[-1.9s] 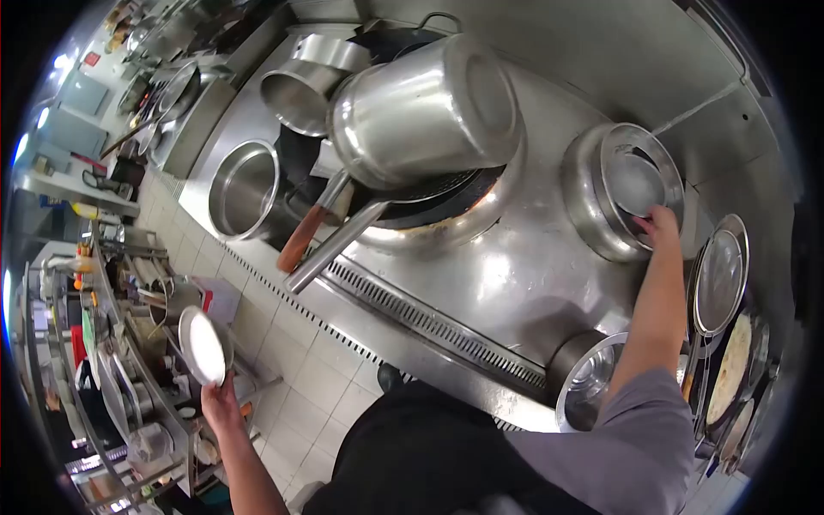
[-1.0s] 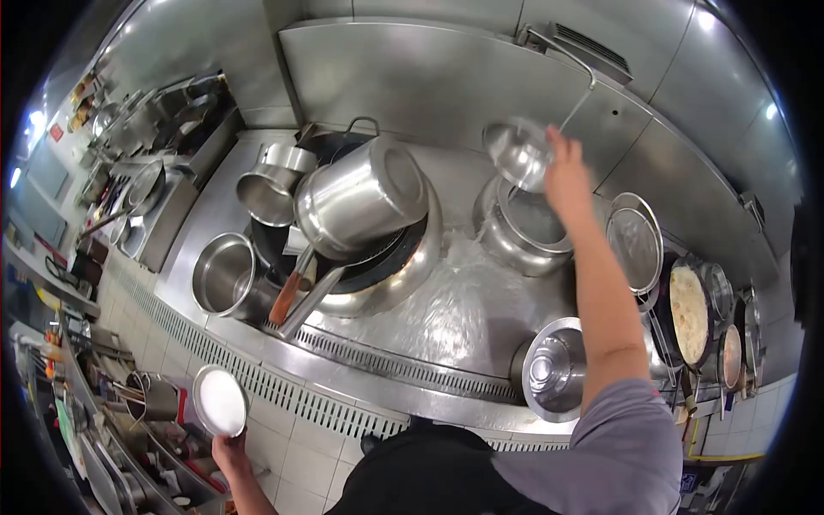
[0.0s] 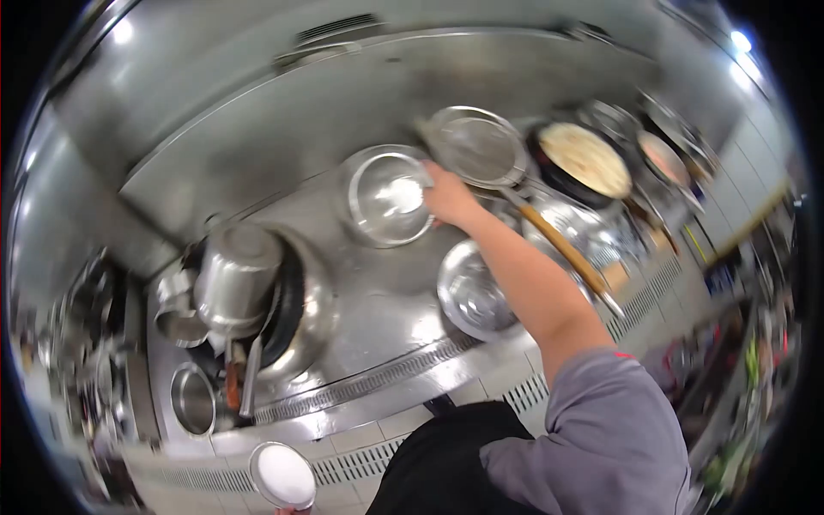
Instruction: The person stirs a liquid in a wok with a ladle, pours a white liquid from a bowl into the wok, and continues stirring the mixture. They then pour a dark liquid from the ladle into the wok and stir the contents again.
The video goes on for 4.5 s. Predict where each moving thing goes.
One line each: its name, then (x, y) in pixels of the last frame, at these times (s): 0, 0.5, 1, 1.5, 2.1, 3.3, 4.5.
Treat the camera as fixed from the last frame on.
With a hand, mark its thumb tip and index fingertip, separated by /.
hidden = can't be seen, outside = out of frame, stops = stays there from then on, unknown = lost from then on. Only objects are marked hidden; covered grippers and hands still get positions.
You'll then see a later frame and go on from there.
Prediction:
small steel bowl of white liquid: (283, 475) (391, 432) (606, 268) (708, 266) (724, 224) (706, 181) (702, 185)
empty steel mixing bowl: (391, 197) (638, 387) (706, 434) (719, 434) hidden hidden hidden
left hand: (280, 492)/(282, 488) (354, 444)/(359, 439) (599, 287)/(595, 279) (696, 266)/(695, 267) (714, 224)/(713, 226) (705, 192)/(703, 192) (703, 197)/(702, 199)
right hand: (430, 192)/(424, 171) (662, 387)/(658, 372) (698, 452)/(697, 454) (707, 433)/(701, 430) (690, 387)/(687, 391) (729, 267)/(728, 267) (702, 148)/(699, 146)

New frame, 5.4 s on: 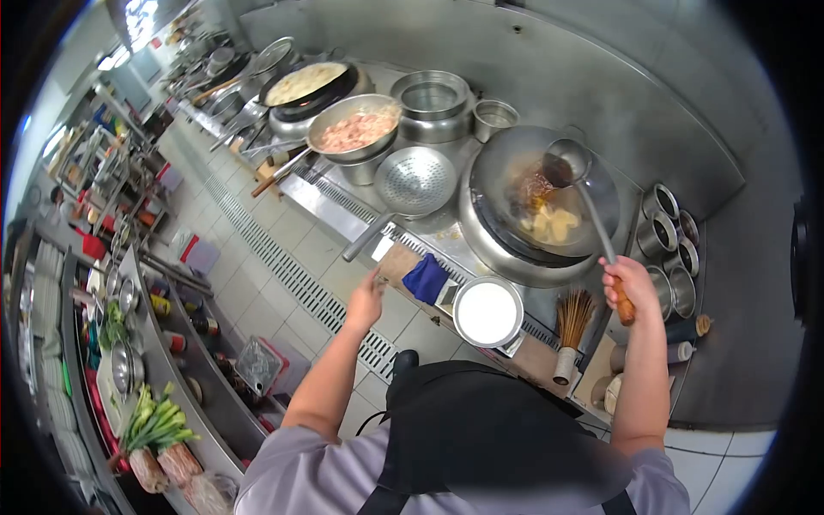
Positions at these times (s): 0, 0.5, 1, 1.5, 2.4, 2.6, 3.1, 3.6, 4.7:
long steel ladle with wooden handle: (594, 219) (600, 212) (556, 220) (630, 216) (617, 250) (614, 230) (611, 249) (615, 258) (607, 280)
left hand: (376, 281)/(379, 274) (389, 270)/(397, 255) (337, 345)/(335, 336) (330, 370)/(329, 367) (342, 366)/(341, 365) (344, 360)/(343, 358) (340, 374)/(337, 374) (347, 347)/(347, 350) (340, 365)/(340, 366)
right hand: (608, 267)/(603, 264) (593, 261)/(597, 258) (559, 258)/(558, 259) (641, 280)/(642, 275) (628, 316)/(626, 304) (625, 290)/(627, 277) (630, 322)/(629, 309) (623, 321)/(622, 308) (618, 343)/(614, 339)

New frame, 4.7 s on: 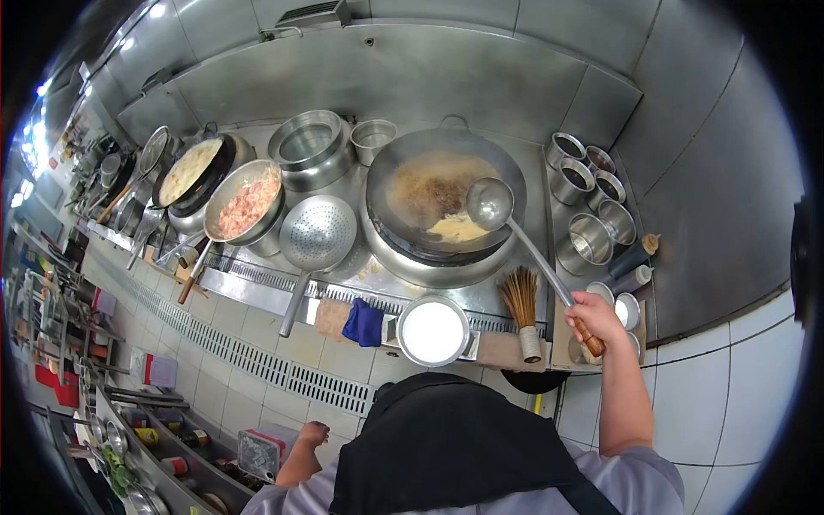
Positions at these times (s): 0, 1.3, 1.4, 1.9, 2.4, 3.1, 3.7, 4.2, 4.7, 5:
long steel ladle with wooden handle: (533, 256) (524, 234) (522, 238) (487, 261) (432, 255) (424, 260) (488, 221) (486, 230) (487, 190) (473, 235)
left hand: (327, 429)/(328, 429) (325, 434)/(325, 434) (325, 434)/(325, 434) (325, 432)/(326, 432) (330, 442)/(329, 443) (329, 445)/(329, 446) (326, 420)/(327, 421) (392, 357)/(397, 359) (375, 366)/(386, 389) (370, 382)/(377, 394)
right hand: (568, 310)/(564, 307) (558, 268)/(548, 267) (558, 276)/(548, 276) (532, 301)/(518, 300) (499, 306)/(475, 305) (486, 332)/(477, 311) (501, 264)/(498, 262) (515, 273)/(509, 269) (505, 233)/(508, 234) (500, 259)/(492, 262)

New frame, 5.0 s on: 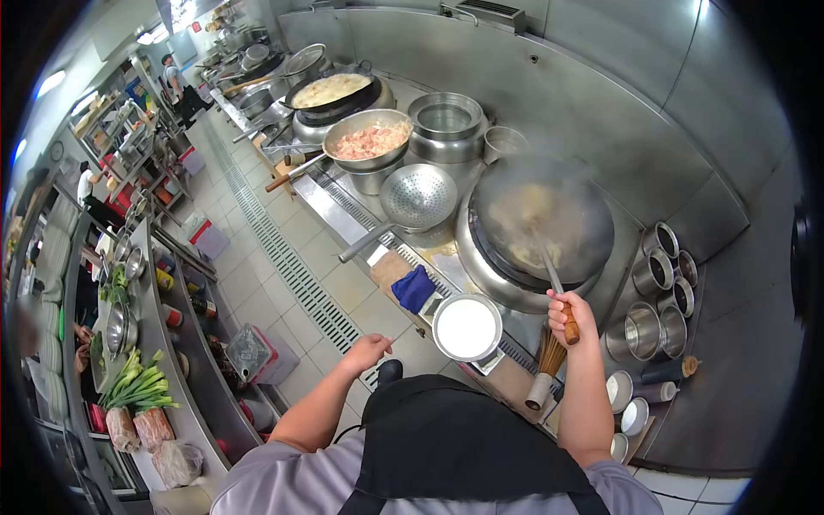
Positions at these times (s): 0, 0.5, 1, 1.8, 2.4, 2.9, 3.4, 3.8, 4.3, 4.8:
long steel ladle with wooden handle: (547, 261) (581, 289) (558, 298) (563, 241) (547, 267) (561, 238) (562, 266) (547, 269) (593, 260) (644, 207)
left hand: (389, 338)/(387, 352) (412, 332)/(408, 345) (509, 266)/(510, 255) (519, 275)/(505, 274) (516, 272)/(500, 270) (511, 258)/(509, 246) (419, 308)/(416, 311) (436, 327)/(429, 338) (439, 327)/(430, 336) (440, 325)/(437, 331)
right hand: (559, 295)/(551, 294) (594, 356)/(595, 348) (572, 373)/(578, 354) (552, 307)/(566, 298) (564, 321)/(553, 316) (557, 284)/(558, 285) (563, 313)/(563, 314) (563, 315)/(554, 311) (607, 320)/(601, 313) (650, 293)/(646, 280)

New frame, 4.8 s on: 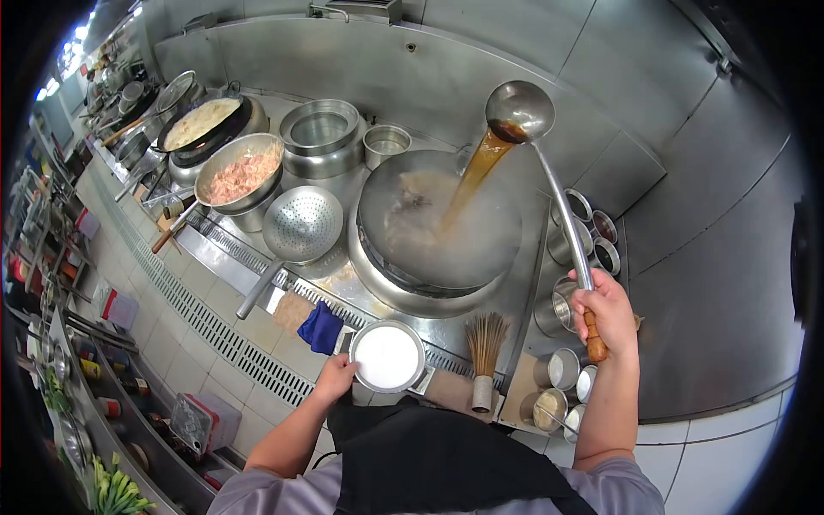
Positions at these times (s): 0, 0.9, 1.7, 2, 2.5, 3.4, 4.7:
small steel bowl of white liquid: (386, 357) (334, 300) (298, 248) (293, 245) (288, 237) (282, 238) (344, 182)
long steel ladle with wooden handle: (559, 200) (521, 222) (456, 262) (458, 263) (458, 263) (458, 263) (477, 288)
left hand: (358, 362)/(357, 368) (299, 313)/(303, 314) (266, 261)/(267, 264) (258, 256)/(257, 259) (252, 252)/(254, 256) (256, 253)/(260, 257) (306, 193)/(313, 197)
right hand: (581, 292)/(572, 277) (523, 295)/(526, 281) (476, 324)/(484, 289) (410, 410)/(416, 414) (391, 402)/(396, 390) (424, 376)/(423, 379) (485, 320)/(480, 320)

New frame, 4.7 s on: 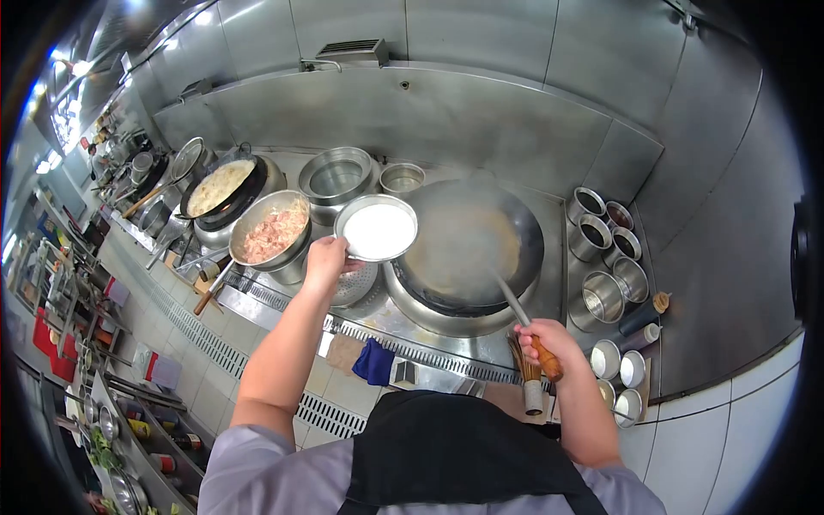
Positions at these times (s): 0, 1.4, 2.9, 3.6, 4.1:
small steel bowl of white liquid: (376, 228) (438, 157) (443, 142) (441, 144) (446, 138)
long steel ladle with wooden handle: (511, 300) (524, 277) (532, 259) (528, 237) (515, 278)
left hand: (343, 242)/(350, 245) (410, 158)/(413, 165) (414, 139)/(416, 147) (414, 140)/(415, 148) (418, 134)/(420, 143)
right hand: (523, 327)/(519, 328) (518, 309)/(520, 309) (532, 302)/(541, 296) (527, 291)/(526, 291) (510, 319)/(514, 319)

